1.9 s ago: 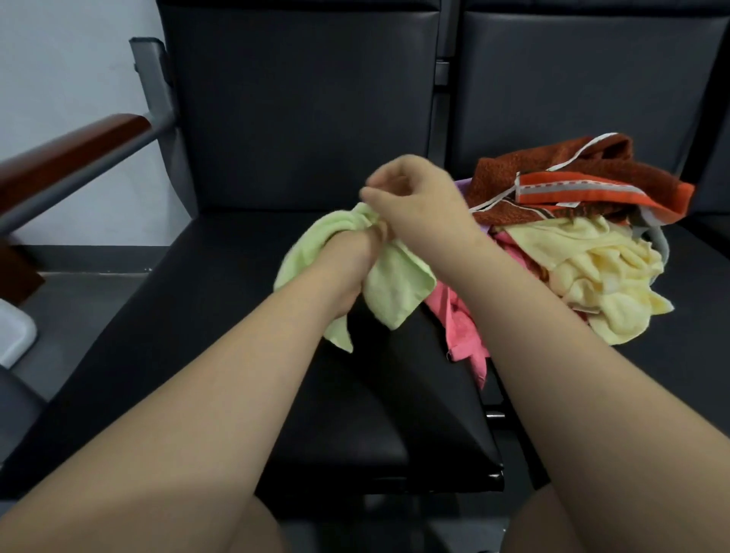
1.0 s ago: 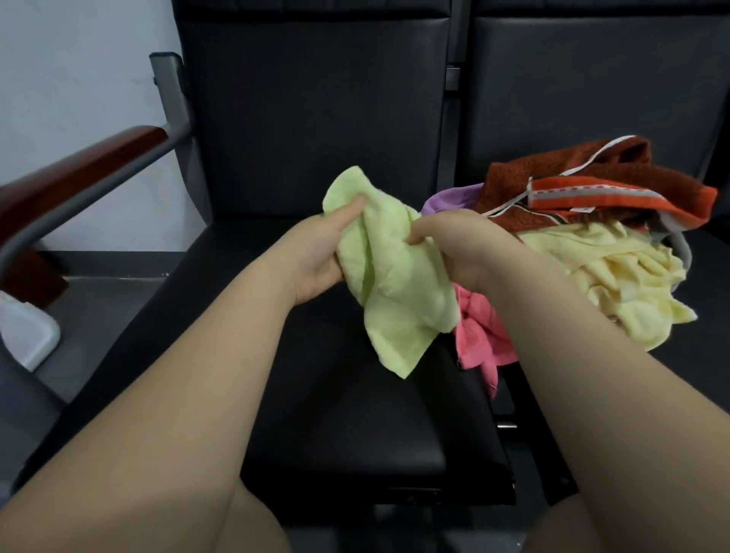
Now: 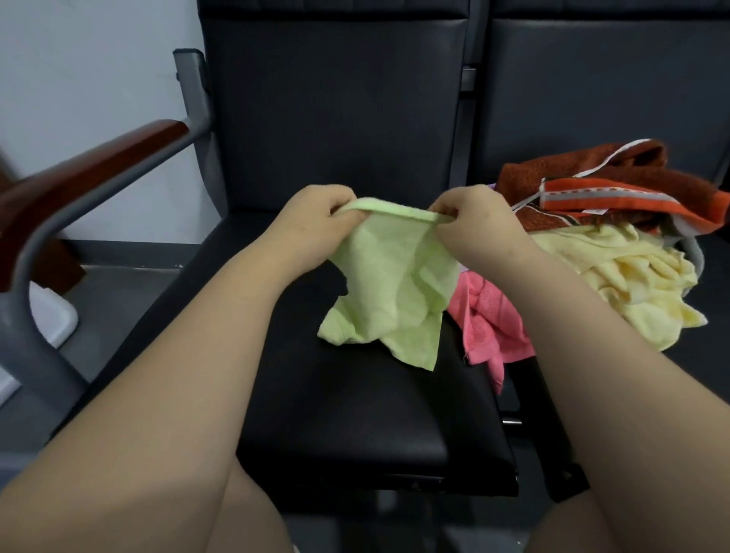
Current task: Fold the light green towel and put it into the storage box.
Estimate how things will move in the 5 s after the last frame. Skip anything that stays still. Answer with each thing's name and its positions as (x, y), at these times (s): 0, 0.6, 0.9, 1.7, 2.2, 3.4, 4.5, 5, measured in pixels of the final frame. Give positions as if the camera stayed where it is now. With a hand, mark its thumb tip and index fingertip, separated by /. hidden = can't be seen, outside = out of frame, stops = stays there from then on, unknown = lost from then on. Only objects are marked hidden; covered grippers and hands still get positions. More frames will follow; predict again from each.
light green towel: (390, 279) (363, 264) (356, 246) (354, 184) (328, 313) (344, 345) (361, 348) (359, 322)
left hand: (369, 207)/(348, 232) (266, 172)/(279, 171) (249, 160)/(251, 159) (236, 117)/(238, 105) (247, 314)/(252, 316) (313, 308)/(321, 296) (315, 335)/(306, 332) (318, 284)/(312, 270)
right hand: (452, 225)/(426, 223) (486, 203)/(468, 192) (473, 166)/(463, 179) (475, 125)/(470, 127) (428, 327)/(423, 325) (416, 287)/(418, 288) (391, 310)/(396, 315) (392, 283)/(411, 285)

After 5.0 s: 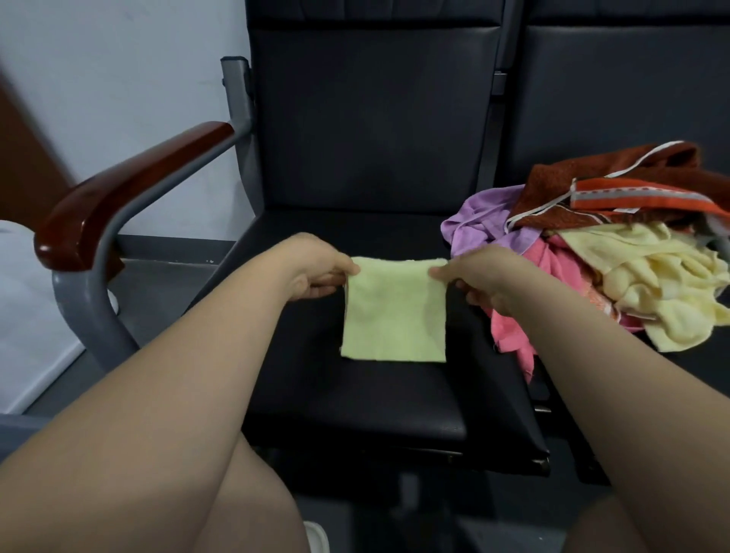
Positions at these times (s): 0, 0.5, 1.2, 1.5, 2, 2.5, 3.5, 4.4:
light green towel: (395, 310) (408, 238) (386, 301) (390, 300) (390, 293) (370, 276) outside outside
left hand: (358, 273)/(352, 261) (360, 201)/(359, 204) (341, 283)/(324, 285) (370, 298)/(354, 292) (375, 285)/(355, 273) (330, 272)/(341, 260) outside outside
right hand: (427, 274)/(444, 276) (458, 194)/(457, 200) (434, 290)/(441, 291) (430, 291)/(428, 293) (404, 284)/(415, 281) (401, 273)/(389, 260) outside outside

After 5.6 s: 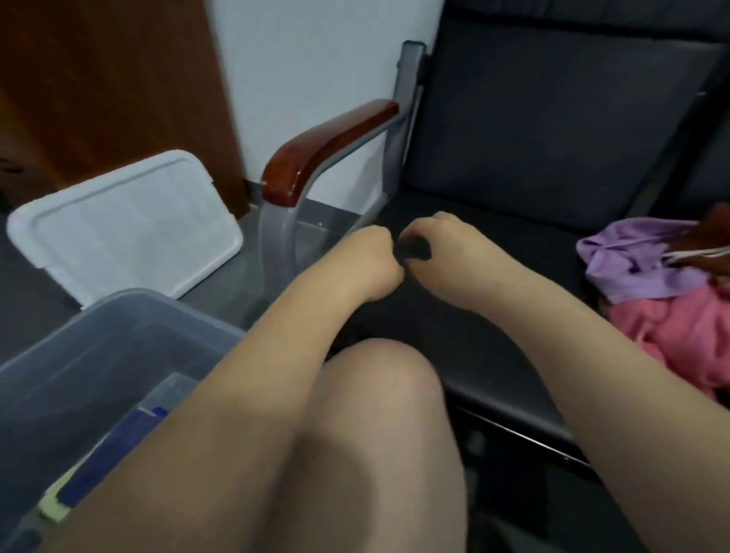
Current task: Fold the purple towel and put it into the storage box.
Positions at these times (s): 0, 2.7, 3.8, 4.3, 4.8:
purple towel: (636, 258) (520, 250) (576, 224) (526, 298) (542, 287)
left hand: (396, 266)/(395, 259) (496, 197)/(506, 199) (540, 142)/(550, 163) (441, 203)/(448, 207) (459, 185)/(461, 181)
right hand: (408, 259)/(397, 242) (587, 250)/(587, 250) outside/(714, 186) (670, 262)/(678, 233) (681, 237)/(681, 206)

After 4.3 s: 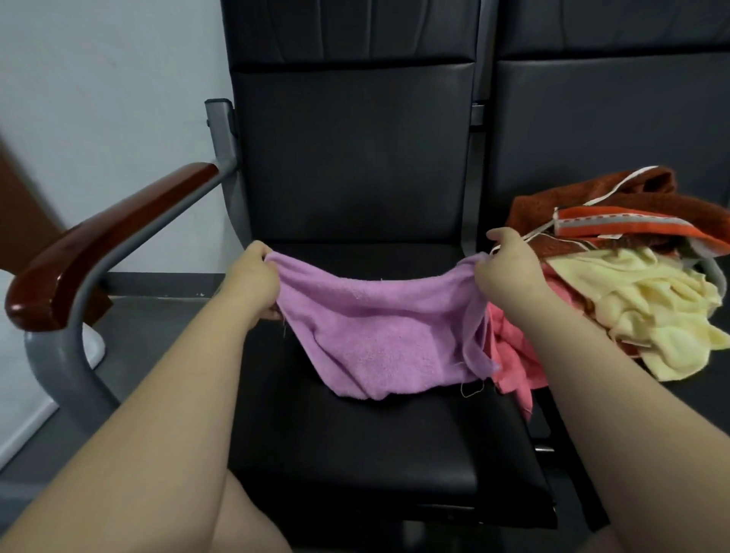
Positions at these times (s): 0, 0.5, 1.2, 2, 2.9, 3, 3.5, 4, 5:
purple towel: (386, 333) (391, 321) (371, 232) (365, 199) (384, 424) (389, 421) (376, 412) (379, 411) (369, 419)
left hand: (268, 263)/(280, 264) (273, 242)/(278, 236) (130, 112)/(145, 99) (194, 129)/(205, 137) (322, 451)/(302, 464) (322, 407)/(307, 419) (266, 326)/(263, 314) (254, 302)/(250, 304) (267, 306)/(263, 308)
right hand: (490, 262)/(490, 232) (482, 242)/(476, 212) (684, 127)/(642, 97) (553, 95)/(536, 90) (493, 477)/(512, 479) (468, 444)/(496, 457) (448, 312)/(453, 305) (453, 269)/(451, 268) (445, 309)/(450, 310)

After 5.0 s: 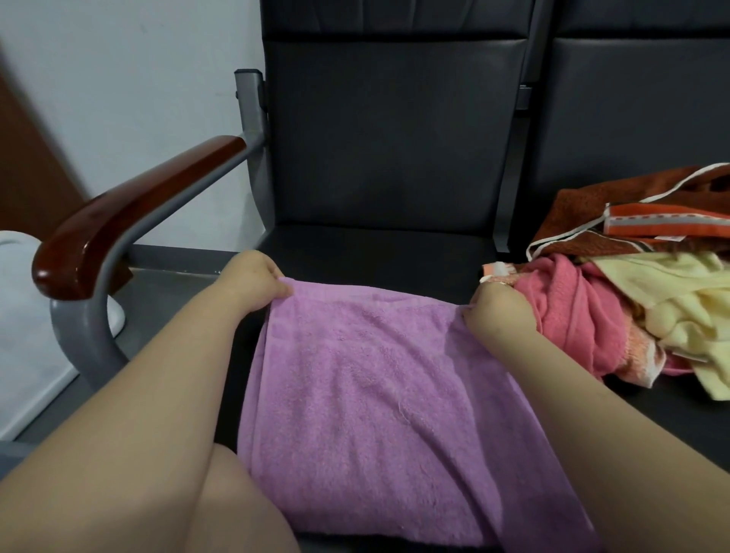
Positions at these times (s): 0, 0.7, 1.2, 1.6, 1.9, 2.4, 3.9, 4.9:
purple towel: (390, 413) (419, 370) (439, 350) (430, 377) (446, 400) (446, 395) (501, 293) (499, 221)
left hand: (292, 289)/(288, 290) (286, 199)/(269, 205) (301, 197)/(286, 186) (335, 247)/(336, 246) (440, 251)/(441, 254) (441, 234)/(449, 243) (422, 139)/(416, 121) outside
right hand: (476, 304)/(480, 306) (572, 213)/(576, 206) (640, 223)/(641, 215) (522, 258)/(540, 261) (437, 253)/(440, 260) (440, 248)/(438, 244) (699, 96)/(692, 50) outside/(713, 48)

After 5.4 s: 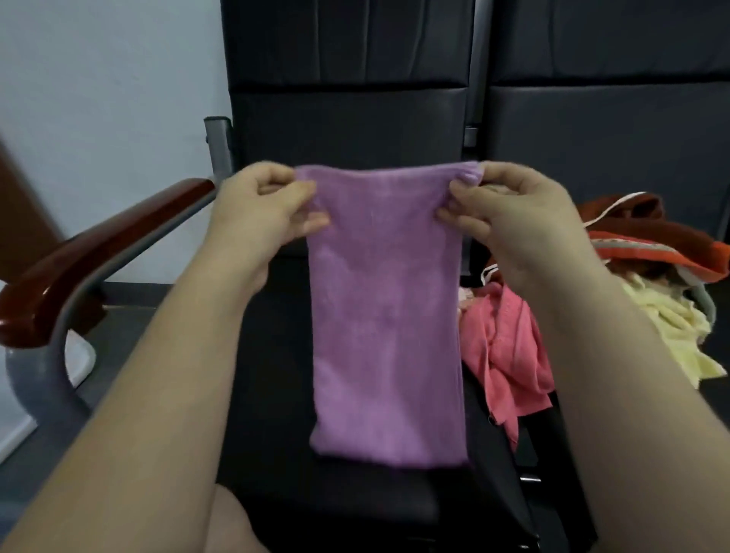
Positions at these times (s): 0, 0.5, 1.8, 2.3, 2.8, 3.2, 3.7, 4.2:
purple towel: (388, 314) (374, 304) (375, 403) (374, 375) (375, 364) (374, 366) (363, 366) (302, 336)
left hand: (313, 185)/(312, 182) (303, 339)/(305, 334) (307, 353)/(309, 347) (318, 329)/(322, 326) (324, 314)/(321, 315) (346, 337)/(312, 339) (338, 328)/(326, 342) (253, 280)/(241, 237)
right hand: (449, 190)/(454, 180) (425, 338)/(428, 323) (440, 376)/(441, 359) (415, 329)/(424, 336) (416, 317)/(426, 320) (398, 332)/(428, 336) (394, 338)/(407, 349) (348, 336)/(349, 331)

